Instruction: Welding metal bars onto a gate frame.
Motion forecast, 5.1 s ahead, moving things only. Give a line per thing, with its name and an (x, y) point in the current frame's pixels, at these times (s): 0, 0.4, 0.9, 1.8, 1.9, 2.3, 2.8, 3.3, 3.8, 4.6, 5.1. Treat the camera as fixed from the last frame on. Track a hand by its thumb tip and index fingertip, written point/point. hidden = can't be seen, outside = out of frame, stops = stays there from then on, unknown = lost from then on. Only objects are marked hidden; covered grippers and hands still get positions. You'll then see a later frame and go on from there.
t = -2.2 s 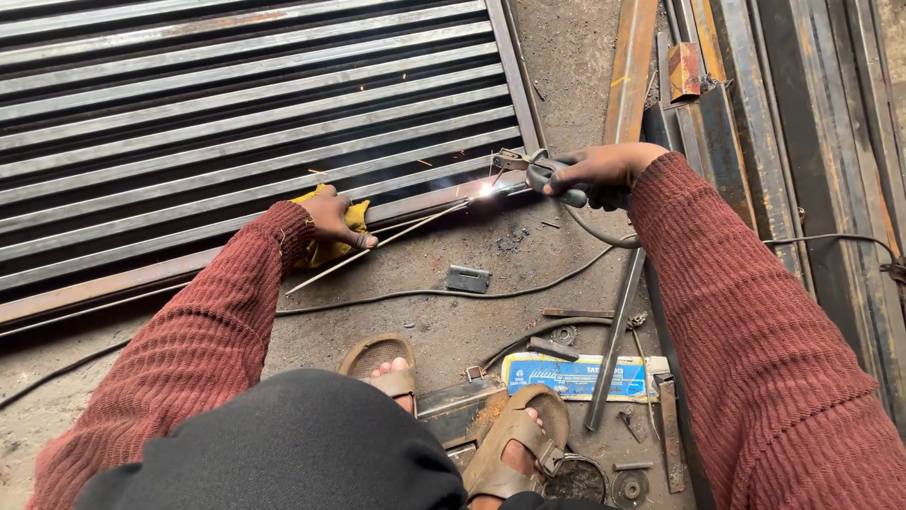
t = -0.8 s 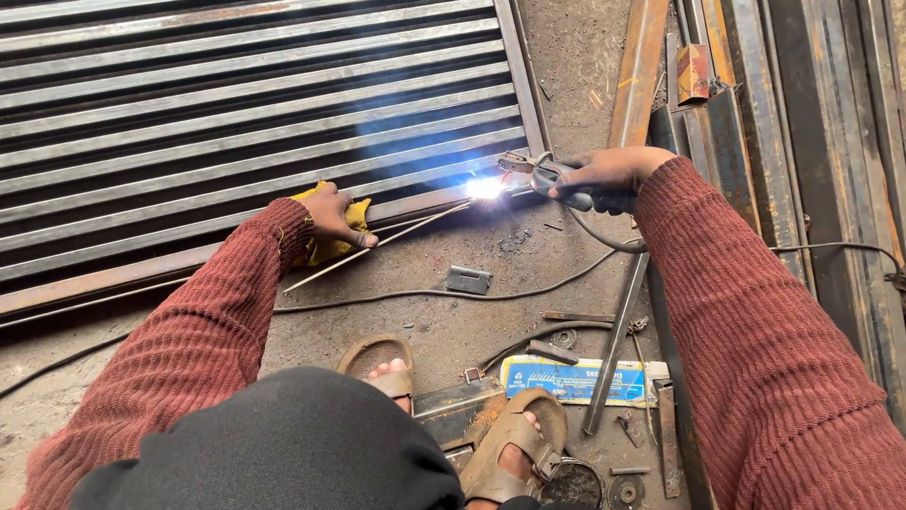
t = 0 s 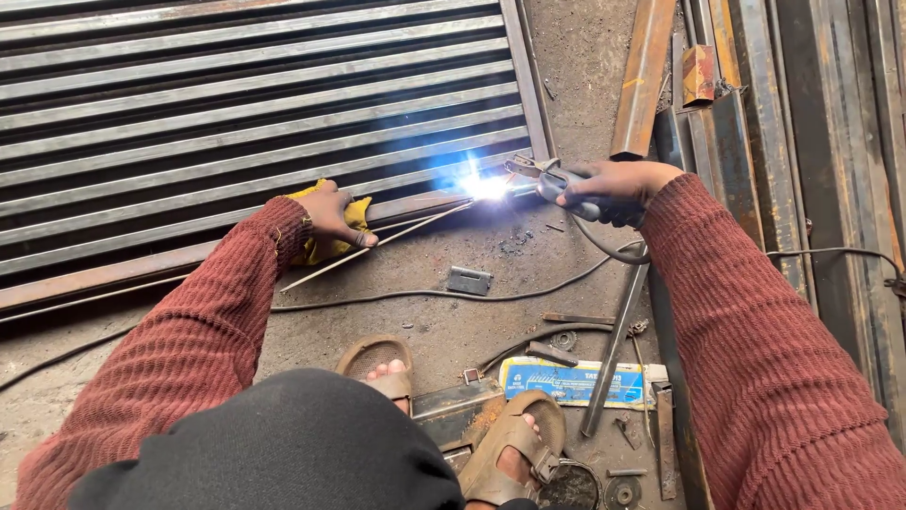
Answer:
black electrode holder with cable: (561, 186) (561, 189) (550, 202) (553, 138) (490, 115) outside hidden hidden outside outside (290, 199)
yellow cloth: (340, 224) (345, 226) (308, 254) (225, 387) (216, 416) outside outside outside outside hidden outside
long welding rod: (375, 246) (405, 226) (414, 259) (219, 315) (209, 321) (105, 378) outside outside hidden hidden (49, 231)
left hand: (372, 247)/(345, 205) (365, 250)/(353, 209) (393, 282)/(380, 263) (218, 362)/(220, 370) (204, 372)/(211, 387) (97, 446)/(103, 462) outside outside outside unknown
right hand: (561, 202)/(554, 185) (560, 206)/(561, 186) (541, 219)/(549, 190) (606, 188)/(650, 143) (555, 176)/(591, 155) outside/(178, 68) outside unknown

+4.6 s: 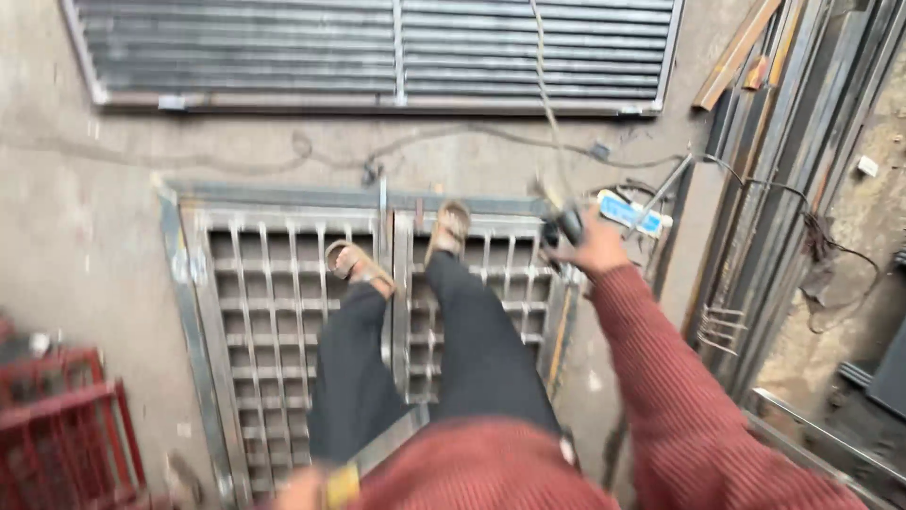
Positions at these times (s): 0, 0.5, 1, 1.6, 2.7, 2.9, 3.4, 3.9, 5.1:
black electrode holder with cable: (563, 224) (570, 194) (512, 184) stops
yellow cloth: (341, 484) (371, 185) (418, 180) (407, 170) (357, 119) (357, 121) (361, 123) (363, 123) (375, 117)
long welding rod: hidden (434, 168) (481, 182) (434, 188) (400, 208) stops
steel hinge: (600, 150) (600, 150) (600, 150) (659, 169) (435, 112) (429, 149) (432, 134) (427, 117) (423, 110)
left hand: (338, 452)/(336, 441) (409, 202)/(408, 185) (443, 185)/(452, 172) (421, 182)/(430, 170) (383, 117)/(387, 109) (385, 115)/(386, 111) (387, 122)/(388, 105) (388, 120)/(394, 113) (399, 122)/(406, 115)
right hand: (549, 250)/(582, 205) (574, 212)/(589, 195) (589, 194)/(589, 188) (653, 164)/(667, 170) (429, 135)/(422, 126) (421, 163)/(422, 153) (434, 145)/(430, 141) (431, 131)/(423, 122) (594, 103)/(598, 88)

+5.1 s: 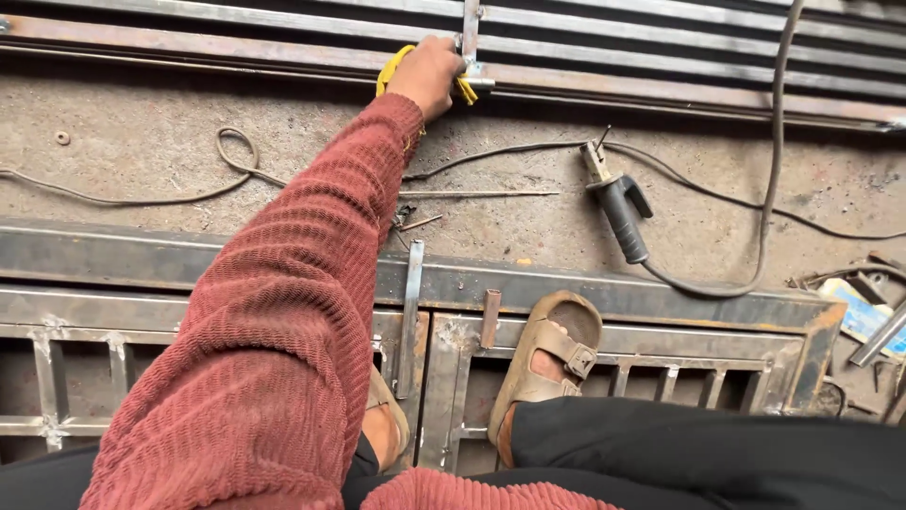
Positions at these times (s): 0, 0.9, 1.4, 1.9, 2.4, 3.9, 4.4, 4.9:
black electrode holder with cable: (617, 205) (613, 172) (545, 151) (531, 152) (530, 155) (578, 160) (546, 158) (557, 156)
yellow cloth: (401, 71) (395, 77) (389, 66) (391, 74) (390, 75) (395, 61) (392, 60) (389, 46)
steel hinge: (478, 85) (473, 90) (470, 80) (474, 90) (474, 92) (469, 79) (471, 80) (457, 71)
left hand: (443, 85)/(458, 73) (437, 90)/(457, 72) (434, 79)/(455, 62) (436, 89)/(452, 79) (435, 94)/(456, 78) (439, 80)/(451, 61) (437, 76)/(449, 62) (385, 25)/(396, 6)
right hand: (841, 46)/(839, 25) (602, 198)/(633, 169) (545, 177)/(557, 120) (532, 176)/(540, 121) (529, 178)/(539, 124) (565, 180)/(595, 141) (543, 182)/(561, 135) (549, 180)/(573, 133)

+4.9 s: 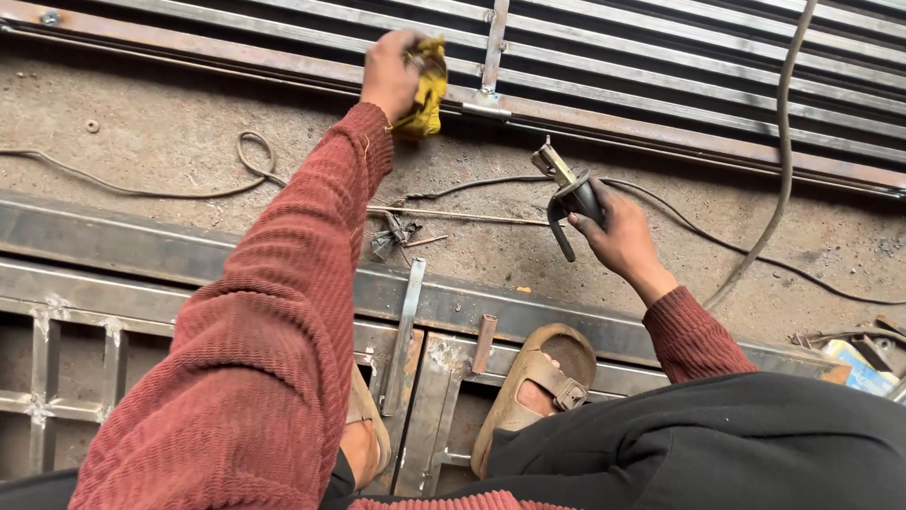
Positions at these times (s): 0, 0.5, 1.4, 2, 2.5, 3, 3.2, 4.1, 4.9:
black electrode holder with cable: (578, 198) (576, 202) (588, 130) (541, 133) (537, 141) stops
yellow cloth: (423, 88) (409, 107) (421, 170) (428, 210) (437, 216) (435, 218) (435, 220) stops
left hand: (421, 69)/(433, 53) (450, 118)/(460, 99) (355, 91)/(364, 86) (446, 185)/(458, 175) (456, 198)/(465, 192) (454, 201)/(464, 190) (453, 205)/(463, 198) stops
right hand: (569, 221)/(595, 178) (569, 223)/(593, 180) (589, 191)/(602, 117) (535, 180)/(546, 115) (529, 188)/(540, 117) (533, 186)/(539, 120) (534, 189)/(538, 120) (534, 192)/(543, 127) (543, 173)/(546, 127)

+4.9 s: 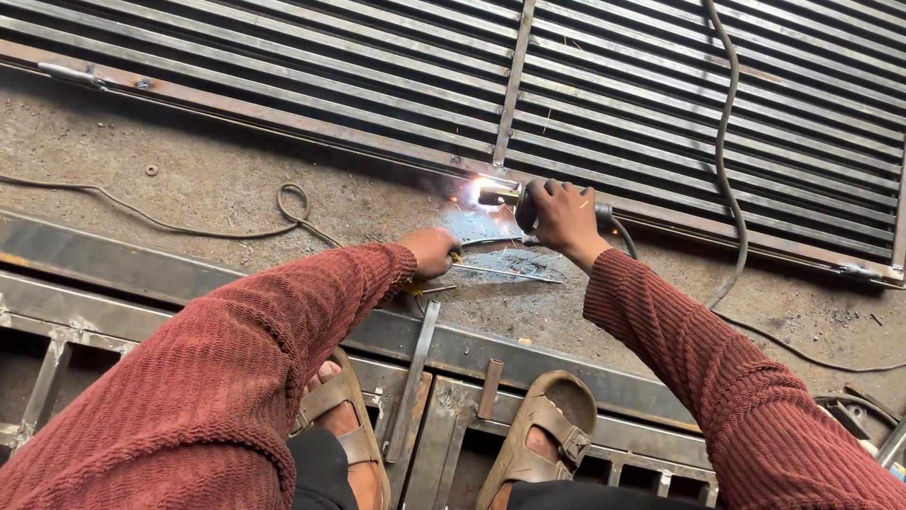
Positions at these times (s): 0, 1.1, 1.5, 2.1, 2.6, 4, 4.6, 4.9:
black electrode holder with cable: (531, 205) (534, 203) (532, 201) (534, 196) (532, 195) (640, 225) (606, 195) (593, 253)
yellow cloth: (428, 276) (432, 269) (433, 268) (423, 271) (419, 273) (407, 184) (446, 179) (446, 180)
long welding rod: (491, 272) (491, 272) (491, 272) (491, 272) (491, 272) (525, 207) (504, 168) (504, 169)
left hand: (445, 259)/(456, 252) (444, 258)/(456, 251) (445, 253)/(453, 248) (437, 256)/(447, 249) (431, 261)/(440, 258) (458, 212)/(466, 202) (459, 186)/(433, 181) (457, 185)/(436, 175)
right hand: (530, 230)/(534, 191) (532, 230)/(535, 187) (530, 239)/(537, 190) (530, 233)/(537, 175) (526, 237)/(536, 176) (646, 272)/(645, 222) (608, 227)/(620, 201) (592, 272)/(600, 241)

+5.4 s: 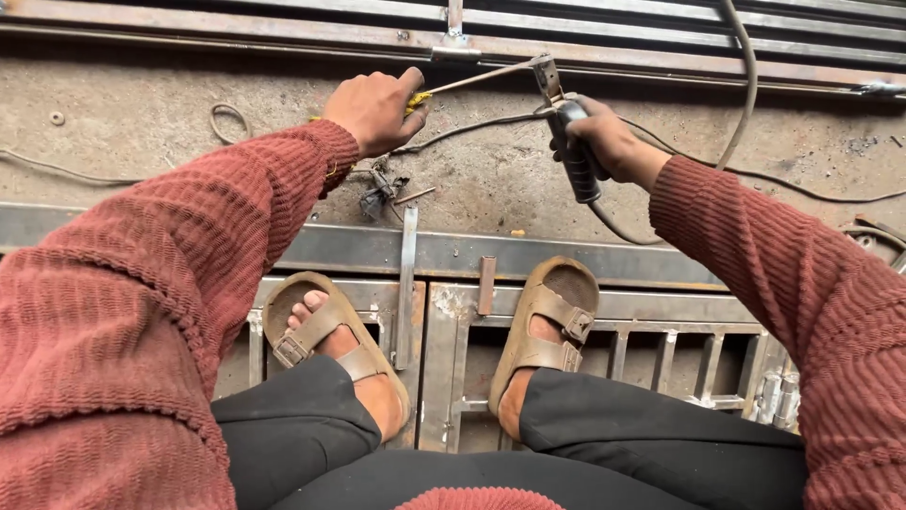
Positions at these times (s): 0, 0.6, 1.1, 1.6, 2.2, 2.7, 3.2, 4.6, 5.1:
black electrode holder with cable: (568, 130) (560, 135) (623, 97) (615, 207) (618, 194) (619, 203) (615, 205) (595, 221) (595, 218)
yellow cloth: (416, 101) (416, 102) (412, 98) (322, 128) (286, 180) (286, 199) (284, 195) (500, 335) (555, 300)
long welding rod: (477, 78) (480, 86) (511, 54) (488, 166) (524, 150) (520, 157) (517, 162) (506, 163) (506, 163)
left hand: (425, 111)/(405, 89) (433, 112)/(403, 87) (402, 114)/(398, 74) (316, 151)/(306, 118) (270, 195)/(283, 177) (304, 205)/(306, 187) (312, 201)/(313, 184) (535, 330)/(583, 265) (556, 309)/(597, 246)
right hand: (573, 140)/(554, 112) (576, 142)/(551, 115) (612, 110)/(611, 59) (639, 188)/(601, 170) (608, 235)/(615, 159) (617, 244)/(613, 177) (614, 236)/(606, 184) (616, 229)/(583, 193) (603, 242)/(577, 195)

